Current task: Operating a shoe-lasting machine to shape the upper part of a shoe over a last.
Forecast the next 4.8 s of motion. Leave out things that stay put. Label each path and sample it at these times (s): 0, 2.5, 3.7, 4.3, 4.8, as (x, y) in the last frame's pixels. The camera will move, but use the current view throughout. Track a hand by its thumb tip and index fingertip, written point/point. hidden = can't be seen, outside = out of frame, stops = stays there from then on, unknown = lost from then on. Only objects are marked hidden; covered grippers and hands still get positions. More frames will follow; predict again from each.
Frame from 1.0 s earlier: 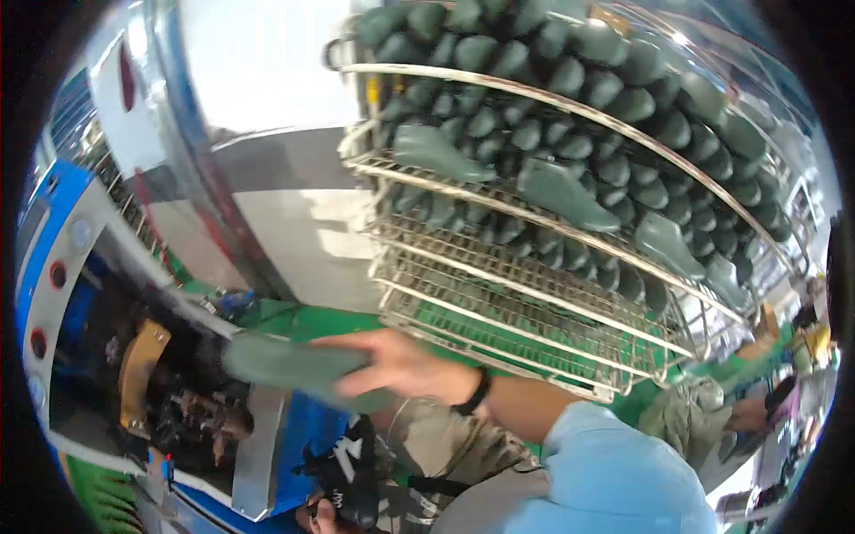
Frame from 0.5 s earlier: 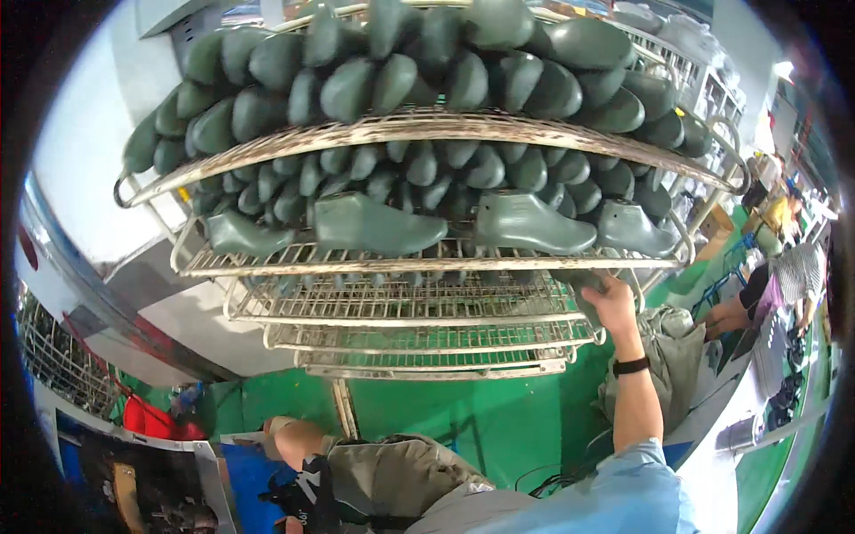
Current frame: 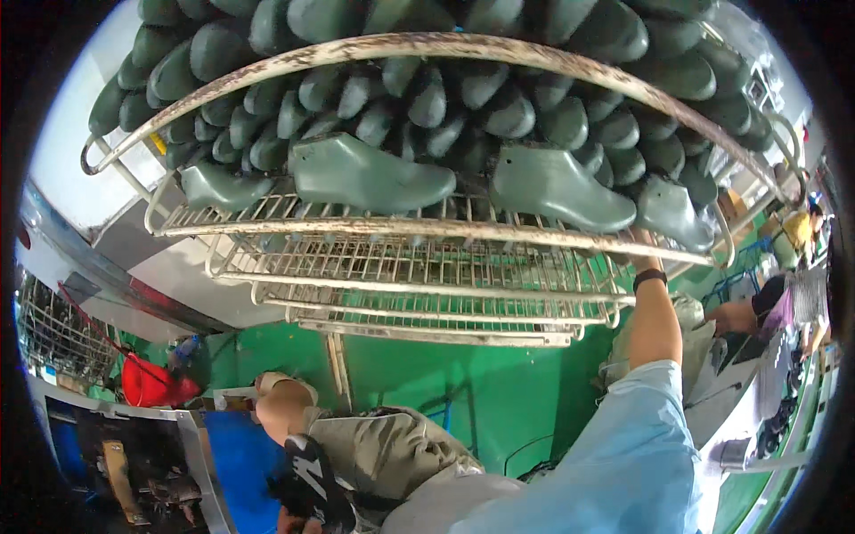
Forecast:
right hand: (616, 239)/(623, 229) (275, 459)/(269, 453) (258, 451)/(265, 441) (267, 461)/(272, 453) outside

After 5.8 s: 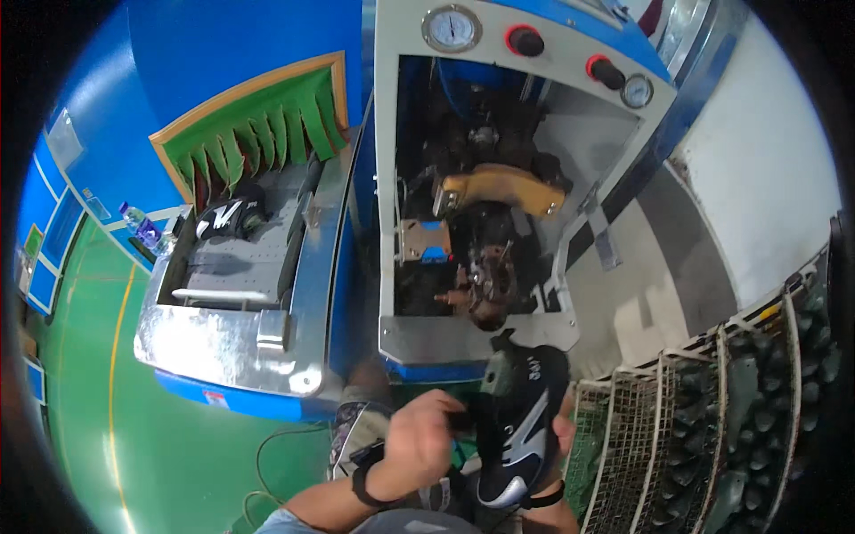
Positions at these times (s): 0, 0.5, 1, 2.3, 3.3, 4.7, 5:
black and white sneaker: (518, 421) (545, 252) (530, 235) (575, 302) (451, 472) (193, 301) (166, 325)
green shoe last: (497, 374) hidden hidden hidden (534, 271) hidden hidden
left hand: (453, 415)/(458, 415) (470, 424)/(466, 425) (464, 424)/(461, 426) (553, 214)/(537, 194) (449, 472)/(437, 462) (175, 332)/(171, 327) (200, 263)/(185, 245)
right hand: (565, 412)/(538, 369) (543, 239)/(559, 182) (516, 231)/(520, 164) (520, 282)/(553, 249) (558, 303)/(537, 287) (554, 413)/(554, 414) (556, 417)/(558, 411)

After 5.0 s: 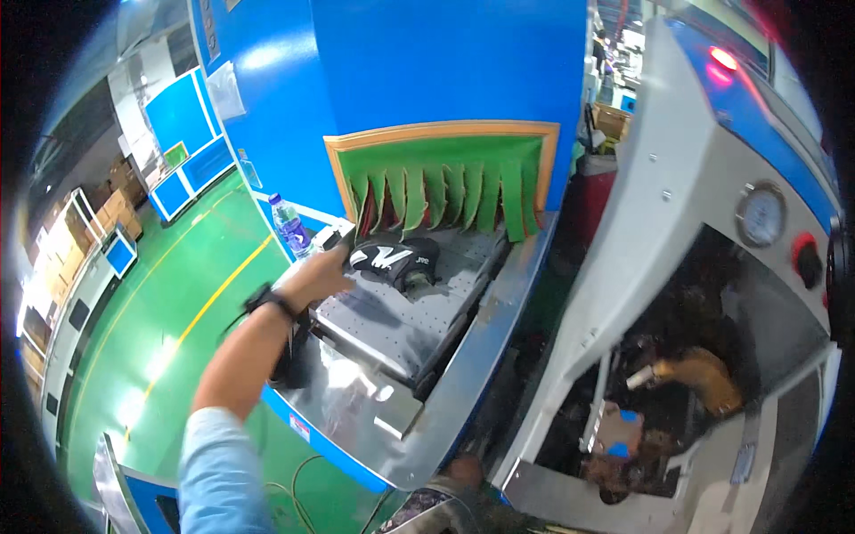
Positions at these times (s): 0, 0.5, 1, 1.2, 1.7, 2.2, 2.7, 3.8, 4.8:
black and white sneaker: (397, 260) (421, 282) outside outside outside (719, 444) outside (696, 463) (694, 532)
green shoe last: (417, 280) (465, 394) outside outside (672, 514) (643, 519) (619, 521) hidden (695, 442)
left hand: (349, 289)/(339, 261) (398, 306)/(391, 314) outside outside outside (607, 494)/(605, 507) outside (625, 522)/(638, 516) outside
right hand: outside outside outside/(554, 533) outside outside/(734, 477) (709, 428)/(739, 354) outside/(681, 489) (686, 461)/(725, 382) outside/(739, 515)

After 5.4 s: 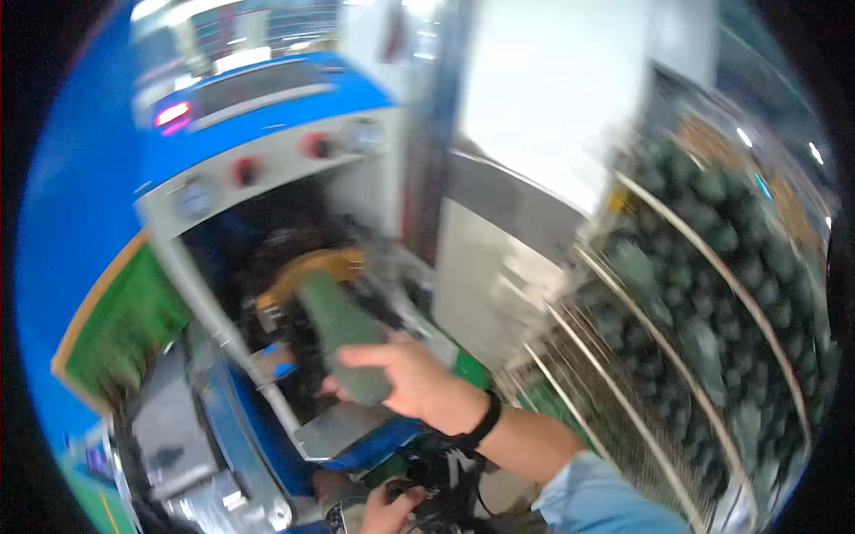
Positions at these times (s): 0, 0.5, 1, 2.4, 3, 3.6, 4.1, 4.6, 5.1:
black and white sneaker: (434, 483) (468, 484) (390, 522) hidden hidden hidden hidden hidden hidden
green shoe last: (342, 336) (673, 455) hidden hidden hidden hidden hidden hidden hidden
black and white sneaker: hidden hidden hidden hidden (159, 380) (164, 390) (349, 461) (429, 444) (372, 312)
green shoe last: hidden hidden hidden hidden hidden hidden (314, 451) (386, 434) (364, 397)
left hand: (421, 489)/(420, 484) (450, 501)/(443, 497) outside unknown
right hand: (357, 362)/(344, 331) (678, 483)/(672, 477) (687, 441)/(678, 430) (388, 468)/(384, 458) (465, 455)/(453, 448) (440, 464)/(436, 450) (374, 493)/(361, 432) (443, 444)/(424, 399) (355, 310)/(342, 253)

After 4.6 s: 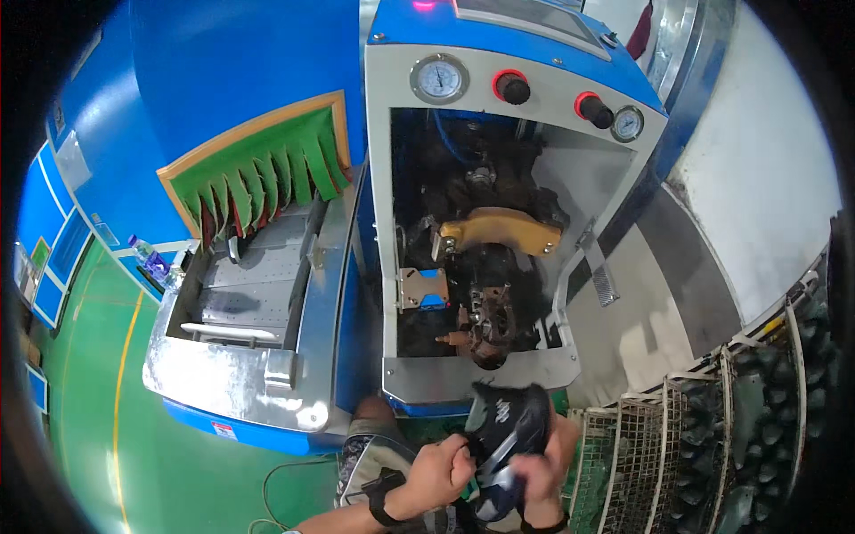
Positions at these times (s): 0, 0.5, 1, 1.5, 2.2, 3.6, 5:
black and white sneaker: (508, 447) (552, 301) (527, 288) (535, 343) (450, 479) (145, 364) (166, 378)
green shoe last: (476, 414) (485, 371) (496, 319) (505, 260) (580, 407) hidden hidden
black and white sneaker: (234, 247) (234, 247) (234, 247) (234, 247) hidden hidden (436, 452)
left hand: (465, 452)/(459, 454) (467, 434)/(465, 447) (460, 444)/(457, 451) (470, 438)/(479, 442) (411, 465)/(417, 463) (136, 387)/(137, 375) (419, 490)/(415, 445)
right hand: (517, 454)/(532, 405) (541, 290)/(553, 227) (511, 281)/(530, 214) (523, 385)/(549, 323) (594, 454)/(594, 404) outside (451, 456)/(441, 440)

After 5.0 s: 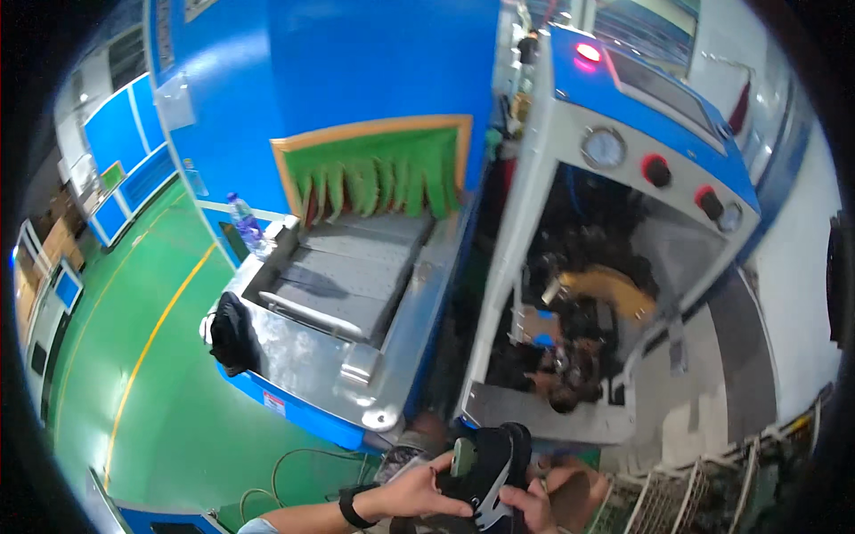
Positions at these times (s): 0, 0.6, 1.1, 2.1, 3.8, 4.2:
black and white sneaker: (490, 478) (632, 318) (550, 284) (460, 517) (549, 533) (483, 516)
green shoe last: (462, 457) (605, 362) (610, 365) (620, 372) hidden hidden
left hand: (470, 508)/(475, 466) (548, 466)/(536, 477) (547, 399)/(551, 410) (552, 466)/(568, 486) (537, 512)/(532, 497) (443, 508)/(447, 490)
right hand: (505, 483)/(497, 467) (640, 401)/(670, 345) (615, 325)/(628, 280) (578, 528)/(600, 494) unknown

